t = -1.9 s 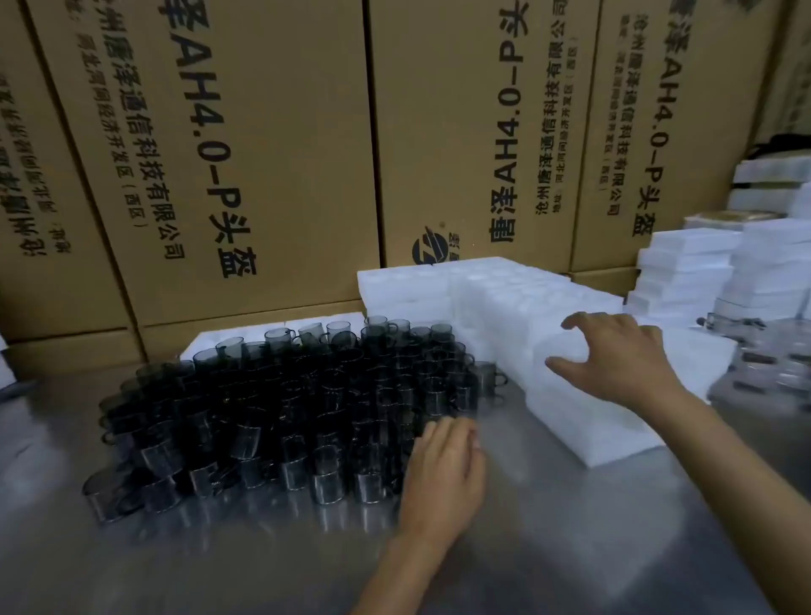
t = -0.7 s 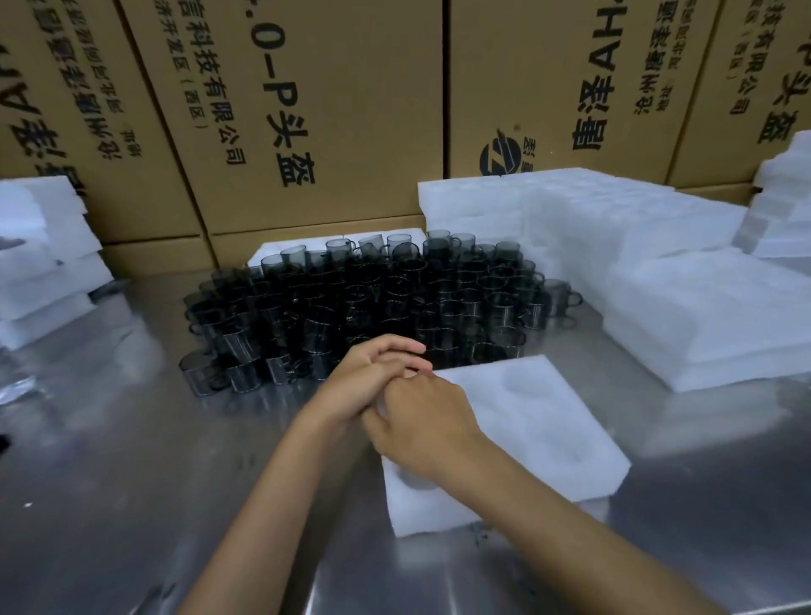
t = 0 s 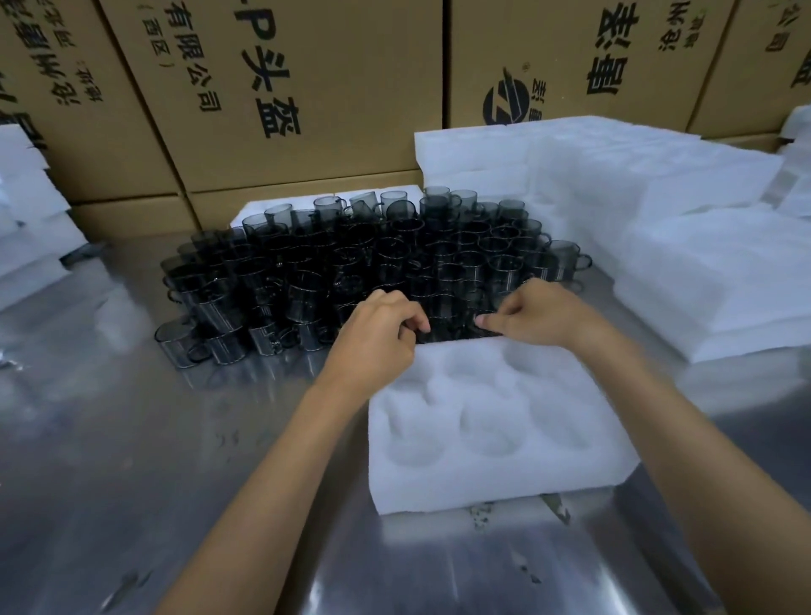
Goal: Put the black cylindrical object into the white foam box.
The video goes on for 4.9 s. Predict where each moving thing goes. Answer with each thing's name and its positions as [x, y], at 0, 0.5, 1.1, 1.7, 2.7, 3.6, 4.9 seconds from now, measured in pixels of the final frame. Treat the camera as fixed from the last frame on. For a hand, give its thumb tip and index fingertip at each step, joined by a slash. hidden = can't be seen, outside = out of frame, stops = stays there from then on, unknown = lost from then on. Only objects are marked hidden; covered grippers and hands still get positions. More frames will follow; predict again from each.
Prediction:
dark glass cup: hidden [485, 290] [410, 335] [396, 364] [402, 360] stops
dark glass cup: hidden hidden hidden hidden hidden [412, 302] [464, 365]
left hand: [395, 326]/[426, 330] [401, 317]/[420, 290] [417, 376]/[416, 309] [394, 349]/[411, 350] [345, 329]/[371, 319] [394, 326]/[400, 308] [472, 373]/[469, 335]
right hand: [478, 320]/[517, 335] [513, 289]/[486, 284] [443, 312]/[427, 317] [424, 339]/[415, 337] [458, 304]/[441, 305] [440, 294]/[432, 286] [484, 365]/[481, 353]

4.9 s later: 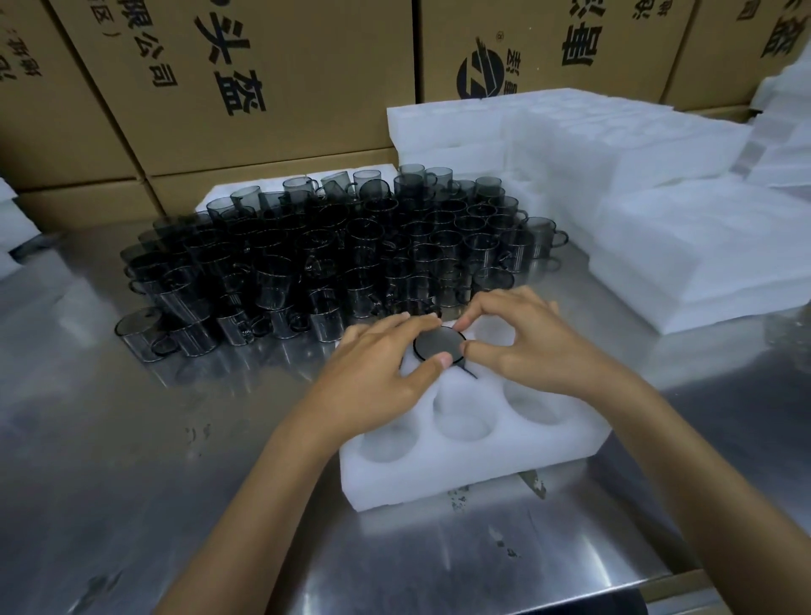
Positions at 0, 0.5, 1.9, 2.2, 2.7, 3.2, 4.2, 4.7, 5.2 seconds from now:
dark glass cup: [440, 346] [417, 324] stops
dark glass cup: hidden hidden [497, 320] [498, 330] [466, 306] stops
dark glass cup: hidden hidden hidden hidden hidden [535, 266] [515, 350] [506, 354] [467, 351]
left hand: [447, 353]/[445, 315] [400, 305]/[402, 304] [488, 286]/[502, 286] [488, 314]/[495, 312] [467, 304]/[481, 309] [461, 284]/[471, 284] [470, 327]/[461, 337] [469, 330]/[460, 328] [283, 293]/[271, 278]
right hand: [460, 345]/[456, 333] [460, 293]/[444, 294] [516, 297]/[513, 299] [502, 324]/[506, 315] [505, 289]/[509, 265] [504, 286]/[532, 264] [491, 332]/[465, 310] [477, 339]/[465, 299] [433, 276]/[418, 267]

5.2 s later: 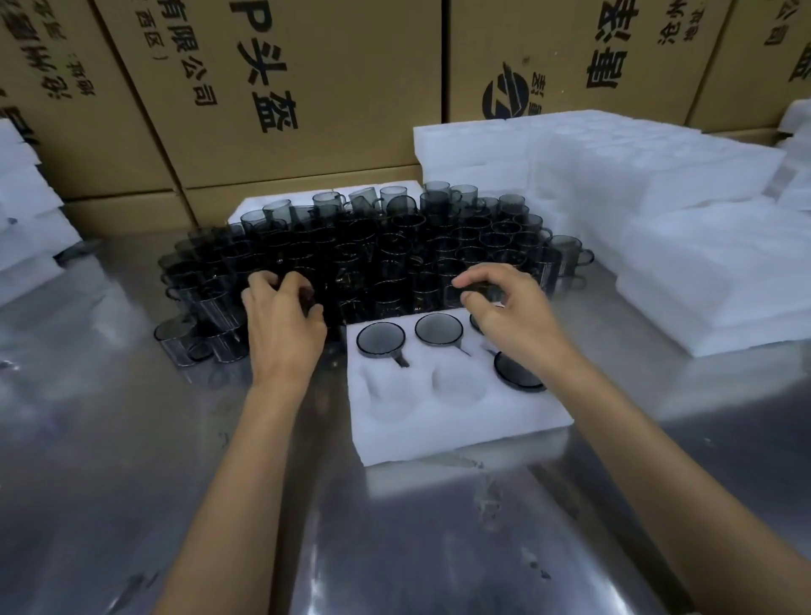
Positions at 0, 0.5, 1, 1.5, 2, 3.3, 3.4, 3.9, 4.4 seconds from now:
dark glass cup: [297, 302] [391, 284] [455, 370] [458, 376] [456, 381] [434, 382] stops
dark glass cup: hidden hidden hidden hidden hidden [381, 356] [389, 378] [385, 386] [380, 396]
left hand: [315, 305]/[304, 290] [430, 298]/[396, 263] [428, 315]/[428, 329] [443, 354]/[429, 336] [441, 361]/[419, 312] [356, 333]/[372, 341] [360, 356]/[377, 364] [375, 363]/[373, 359] [367, 394]/[356, 357]
right hand: [462, 293]/[449, 284] [416, 263]/[414, 258] [458, 341]/[446, 346] [442, 357]/[428, 351] [442, 364]/[432, 308] [403, 371]/[396, 290] [389, 387]/[377, 331] [374, 414]/[370, 354] [373, 415]/[361, 376]

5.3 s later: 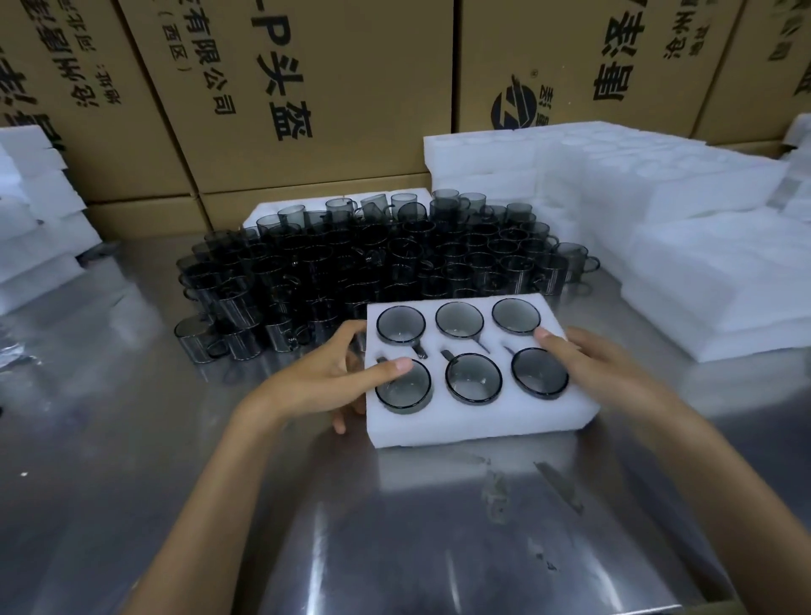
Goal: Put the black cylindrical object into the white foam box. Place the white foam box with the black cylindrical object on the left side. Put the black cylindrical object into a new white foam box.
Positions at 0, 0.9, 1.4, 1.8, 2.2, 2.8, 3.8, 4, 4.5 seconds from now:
white foam tray: [475, 370] [181, 189] [149, 237] [155, 239] [162, 241] stops
dark glass cup: [400, 323] [135, 177] [122, 221] [128, 232] [134, 243] stops
dark glass cup: [459, 318] [162, 166] [142, 214] [143, 222] [144, 230] stops
dark glass cup: [516, 316] [186, 157] [157, 210] [155, 214] stops
dark glass cup: [540, 372] [215, 157] [182, 211] stops
dark glass cup: [473, 378] [198, 165] [171, 216] [176, 220] [182, 225] stops
dark glass cup: [404, 384] [173, 180] [154, 225] [164, 230] [175, 236] stops
white foam tray: [729, 269] [729, 269] [729, 269] [729, 269] [729, 269] outside [536, 373] [503, 369] [485, 383]
left hand: [411, 364]/[392, 326] [167, 176]/[123, 213] [168, 238]/[120, 245] unknown
right hand: [536, 325]/[526, 342] [405, 225]/[408, 205] [401, 207]/[401, 185] [396, 209]/[392, 196] [430, 207]/[427, 194] [642, 247]/[663, 222] [400, 349]/[431, 358] [388, 344]/[403, 359] [492, 300]/[483, 298]

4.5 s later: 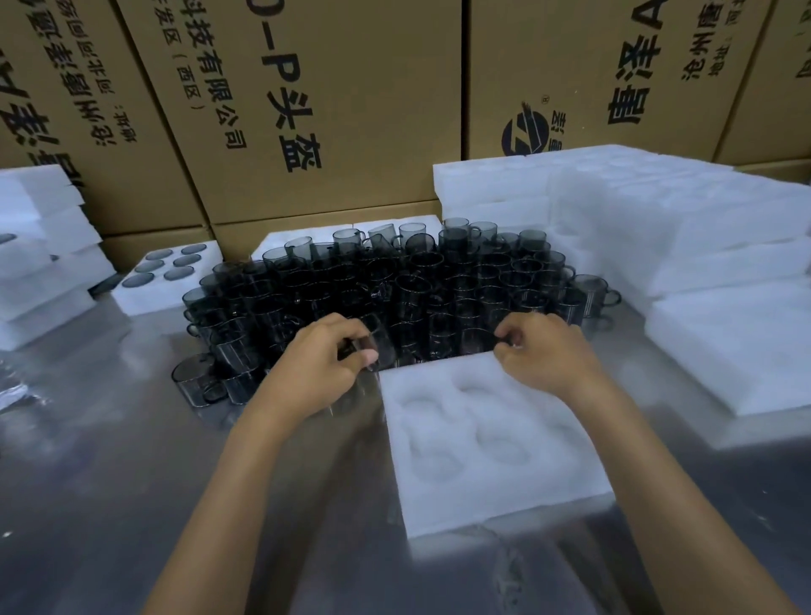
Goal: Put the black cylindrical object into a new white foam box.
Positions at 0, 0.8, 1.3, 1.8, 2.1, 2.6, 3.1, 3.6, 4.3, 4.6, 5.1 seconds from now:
dark glass cup: [371, 342] [417, 372] [416, 379] [417, 380] [420, 382] [422, 391] stops
dark glass cup: hidden hidden hidden hidden hidden hidden [491, 321] [477, 367] [471, 381] [459, 382] [459, 382]
left hand: [374, 351]/[376, 356] [440, 380]/[412, 382] [429, 379]/[442, 363] [436, 387]/[436, 363] [408, 366]/[421, 338] [406, 377]/[409, 344] [392, 375]/[408, 344] [469, 386]/[487, 357] [466, 388]/[469, 353] [459, 356]/[467, 331] [430, 304]/[422, 299]
right hand: [503, 345]/[494, 341] [447, 370]/[418, 343] [441, 350]/[413, 350] [439, 360]/[419, 359] [432, 354]/[419, 363] [456, 351]/[452, 354] [481, 340]/[495, 341] [489, 397]/[477, 346] [485, 382]/[479, 357] [489, 371]/[485, 362] [539, 325]/[530, 325]

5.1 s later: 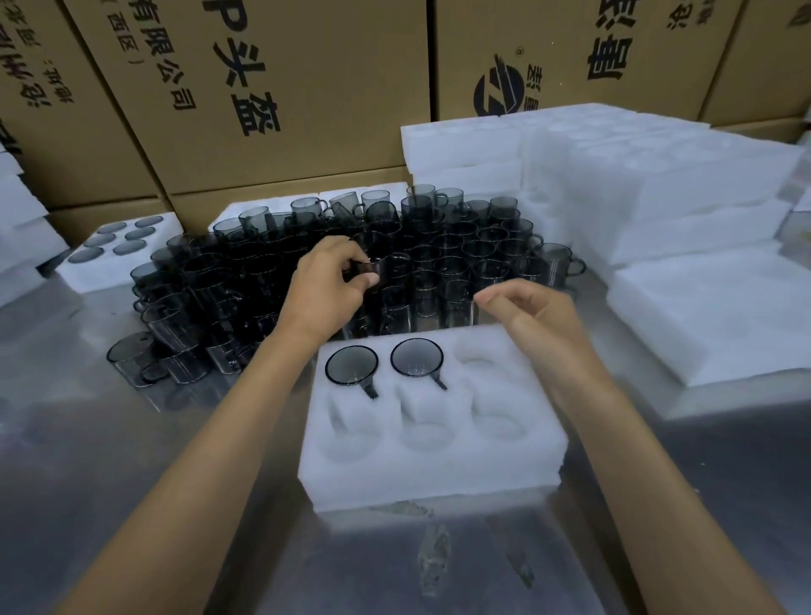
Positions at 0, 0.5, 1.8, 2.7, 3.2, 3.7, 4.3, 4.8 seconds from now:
dark glass cup: [365, 276] [479, 333] [482, 350] [444, 351] stops
dark glass cup: hidden hidden hidden [164, 327] [267, 286] [300, 392] [309, 419] [307, 424]
left hand: [376, 276]/[368, 270] [465, 348]/[483, 289] [472, 347]/[483, 321] [190, 333]/[163, 316] [297, 308]/[270, 293] [290, 427]/[309, 358] [286, 388]/[299, 362] [288, 422]/[301, 368]
right hand: [484, 296]/[474, 297] [491, 294]/[484, 306] [483, 337]/[473, 320] [461, 327]/[460, 316] [416, 312]/[412, 289] [309, 426]/[298, 346] [325, 446]/[296, 378] [308, 442]/[291, 396]

